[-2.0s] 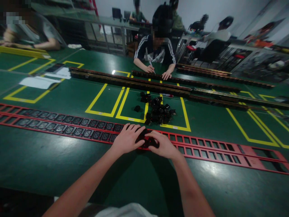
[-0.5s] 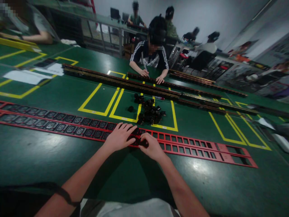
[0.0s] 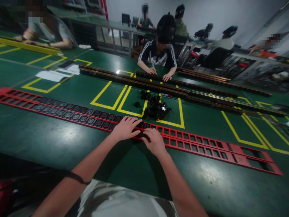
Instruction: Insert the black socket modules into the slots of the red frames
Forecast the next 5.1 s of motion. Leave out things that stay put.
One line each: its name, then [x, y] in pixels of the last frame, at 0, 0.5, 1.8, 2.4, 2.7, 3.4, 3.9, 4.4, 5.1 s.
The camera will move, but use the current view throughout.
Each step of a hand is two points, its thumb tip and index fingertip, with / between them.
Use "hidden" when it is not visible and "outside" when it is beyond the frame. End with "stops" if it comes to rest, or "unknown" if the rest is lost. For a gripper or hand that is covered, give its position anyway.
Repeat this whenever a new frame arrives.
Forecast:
black socket module: hidden hidden hidden [164, 119] [166, 120] [168, 122] [166, 124] [166, 127] [156, 127]
left hand: [140, 131]/[142, 121] [139, 130]/[142, 121] [144, 132]/[148, 124] [148, 137]/[149, 123] [149, 135]/[149, 123] [148, 133]/[149, 123] stops
right hand: [143, 137]/[142, 134] [144, 136]/[143, 136] [144, 136]/[144, 138] [164, 121]/[163, 116] [166, 122]/[164, 119] [166, 124]/[164, 120] [165, 126]/[163, 119] [161, 127]/[165, 124] [153, 130]/[154, 124]

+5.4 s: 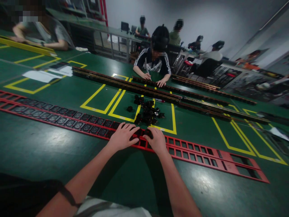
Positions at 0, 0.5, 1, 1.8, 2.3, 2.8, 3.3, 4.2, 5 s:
black socket module: [147, 133] [146, 133] [143, 132] [141, 132] stops
right hand: [145, 135]/[146, 128] [144, 135]/[144, 131] [145, 136]/[143, 131] [144, 135]/[143, 132] [145, 135]/[143, 133] [145, 132]/[145, 125] [150, 130]/[150, 125] [151, 132]/[149, 124] [150, 133]/[146, 125]

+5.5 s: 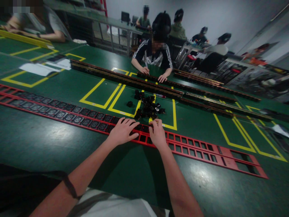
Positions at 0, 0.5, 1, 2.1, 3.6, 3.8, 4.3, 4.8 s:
black socket module: [151, 125] [152, 130] [150, 135] [147, 138] [142, 136] [140, 136] [140, 136] hidden
black socket module: hidden hidden hidden hidden hidden hidden [139, 117] [148, 127]
right hand: [151, 126]/[149, 125] [149, 130]/[148, 128] [144, 137]/[149, 136] [142, 141]/[144, 140] [143, 135]/[143, 134] [143, 134]/[144, 133] [147, 129]/[146, 132] [152, 127]/[152, 120]

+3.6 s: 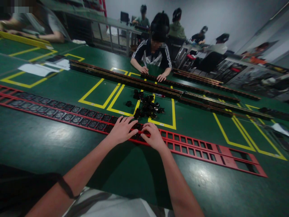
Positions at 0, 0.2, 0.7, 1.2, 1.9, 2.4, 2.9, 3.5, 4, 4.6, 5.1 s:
black socket module: hidden hidden [138, 116] [147, 126] [156, 129] [152, 131] stops
left hand: [138, 129]/[138, 121] [139, 125]/[139, 117] [140, 125]/[139, 120] [140, 133]/[145, 130] [144, 134]/[148, 129] [144, 134]/[148, 129] [144, 134]/[148, 129] [146, 147]/[148, 126] stops
right hand: [142, 134]/[142, 133] [142, 133]/[142, 133] [146, 129]/[145, 131] [151, 127]/[151, 119] [153, 131]/[153, 126] [153, 135]/[148, 127] [153, 133]/[148, 127] [151, 131]/[148, 125] stops

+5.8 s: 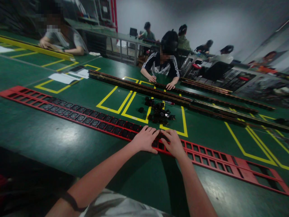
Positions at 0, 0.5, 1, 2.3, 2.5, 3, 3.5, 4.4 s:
long red slotted frame: [138, 135] [138, 135] [138, 135] [122, 128] [117, 129] [110, 127] [111, 126] [107, 120]
left hand: [158, 153]/[160, 131] [158, 153]/[160, 131] [158, 153]/[161, 131] [56, 123]/[75, 115] unknown
right hand: [162, 138]/[159, 130] [163, 137]/[159, 132] [170, 147]/[168, 143] [180, 144]/[177, 144] [181, 149]/[179, 151] [174, 157]/[173, 159] [163, 148]/[161, 150] [159, 140]/[158, 141]

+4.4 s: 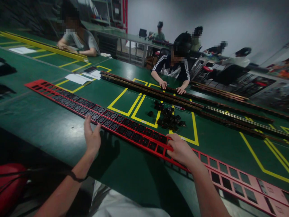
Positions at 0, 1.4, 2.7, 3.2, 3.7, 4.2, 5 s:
long red slotted frame: [123, 126] [147, 125] stops
black socket module: hidden hidden [165, 126] [163, 125] [161, 128] [158, 131] [155, 130]
left hand: [100, 124]/[92, 116] [150, 154]/[152, 135] [149, 140]/[148, 126] [150, 140]/[149, 126] [150, 141]/[151, 129] stops
right hand: [170, 149]/[168, 149] [171, 165]/[171, 152] [165, 127]/[163, 124] [164, 129]/[163, 119] [160, 131]/[159, 123] [156, 132]/[157, 129] [157, 132]/[155, 128]

